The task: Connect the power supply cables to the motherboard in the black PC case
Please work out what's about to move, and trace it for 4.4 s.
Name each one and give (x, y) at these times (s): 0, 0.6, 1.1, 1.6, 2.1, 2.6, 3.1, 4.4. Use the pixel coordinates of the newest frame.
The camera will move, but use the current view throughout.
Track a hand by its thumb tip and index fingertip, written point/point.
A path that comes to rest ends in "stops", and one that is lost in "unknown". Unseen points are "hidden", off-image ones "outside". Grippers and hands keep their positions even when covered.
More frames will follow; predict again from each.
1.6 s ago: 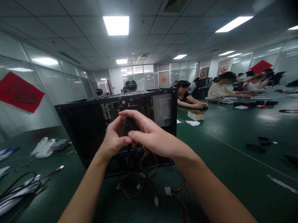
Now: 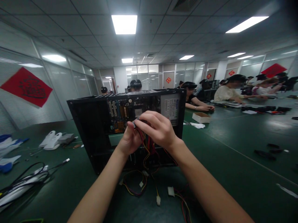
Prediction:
main power connector with multicolored wire bundle: (139, 129) (139, 134) (139, 136) (139, 137) (138, 138) (137, 139) (137, 137) (138, 137)
left hand: (129, 120)/(147, 121) (131, 122)/(135, 120) (140, 137)/(142, 134) (140, 136)/(142, 136) (135, 134)/(137, 132) (135, 134)/(135, 131) (134, 133)/(134, 133) (137, 135)/(136, 140)
right hand: (140, 127)/(132, 128) (140, 129)/(137, 128) (142, 134)/(140, 132) (143, 134)/(141, 133) (144, 133)/(144, 133) (143, 134)/(142, 134) (144, 135)/(141, 134) (144, 135)/(139, 132)

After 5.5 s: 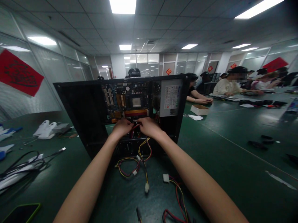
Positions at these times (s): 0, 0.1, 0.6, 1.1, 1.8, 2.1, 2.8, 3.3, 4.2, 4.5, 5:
left hand: (133, 125)/(133, 129) (133, 125)/(133, 129) (133, 125)/(132, 130) (133, 125)/(132, 129) (135, 124)/(134, 128) (135, 125)/(134, 128) (134, 124)/(134, 127) (135, 120)/(135, 123) (139, 127)/(135, 133) stops

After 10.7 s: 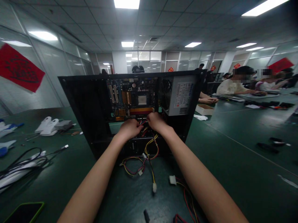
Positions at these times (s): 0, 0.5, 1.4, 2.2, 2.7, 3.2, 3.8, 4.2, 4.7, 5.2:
yellow and black cable with white plug: (154, 187) (154, 187) (154, 187) (154, 187) (154, 187) (154, 187) (154, 187) (150, 183) (150, 184) (129, 173)
left hand: (143, 127)/(139, 131) (144, 126)/(140, 130) (139, 120)/(136, 122) (139, 119)/(136, 122) (139, 120)/(136, 122) (139, 120)/(136, 123) (138, 116)/(137, 123) (149, 123)/(146, 130) (151, 133)/(146, 133) (157, 127)/(159, 120)
right hand: (148, 119)/(147, 121) (151, 122)/(148, 122) (150, 122)/(148, 122) (149, 122)/(148, 122) (149, 122)/(147, 122) (148, 121)/(147, 121) (143, 124)/(144, 127) (144, 112)/(149, 125) (153, 132)/(151, 135) (153, 122)/(149, 126)

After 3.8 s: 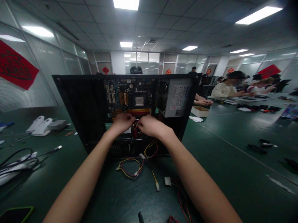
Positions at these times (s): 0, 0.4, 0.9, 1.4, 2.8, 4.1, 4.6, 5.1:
yellow and black cable with white plug: (157, 186) (146, 184) (146, 185) (125, 175) (144, 182) (126, 150) hidden hidden
looped red and yellow cable with white connectors: (130, 168) (128, 168) (128, 165) (133, 164) (139, 132) (137, 118) (128, 132) (124, 135)
left hand: (135, 117)/(134, 124) (145, 124)/(143, 131) (148, 134)/(143, 134) (153, 128)/(156, 121) (135, 121)/(137, 121) (135, 128)/(134, 127) unknown
right hand: (140, 125)/(141, 128) (140, 113)/(145, 126) (150, 133)/(148, 136) (149, 123)/(146, 127) (146, 98)/(144, 87) (144, 114)/(144, 116) (144, 127)/(137, 129) (147, 132)/(153, 135)

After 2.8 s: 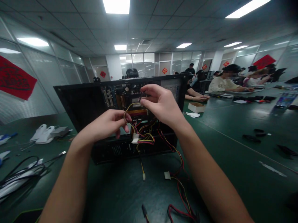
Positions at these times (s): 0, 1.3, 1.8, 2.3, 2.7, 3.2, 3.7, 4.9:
yellow and black cable with white plug: (144, 177) (127, 149) hidden hidden hidden hidden hidden hidden
looped red and yellow cable with white connectors: (136, 131) (134, 118) (127, 132) (124, 136) hidden hidden hidden hidden
long red and yellow cable with Molex and SATA plugs: (168, 175) (168, 175) (168, 175) (165, 179) (129, 146) (123, 133) (128, 135) hidden
left hand: (132, 122)/(134, 122) (133, 128)/(132, 127) unknown
right hand: (140, 100)/(137, 90) (140, 114)/(140, 117) (142, 127)/(135, 129) (145, 131)/(151, 134) (139, 135)/(140, 141) (137, 124)/(148, 137) (137, 111)/(143, 118) (130, 134)/(133, 136)

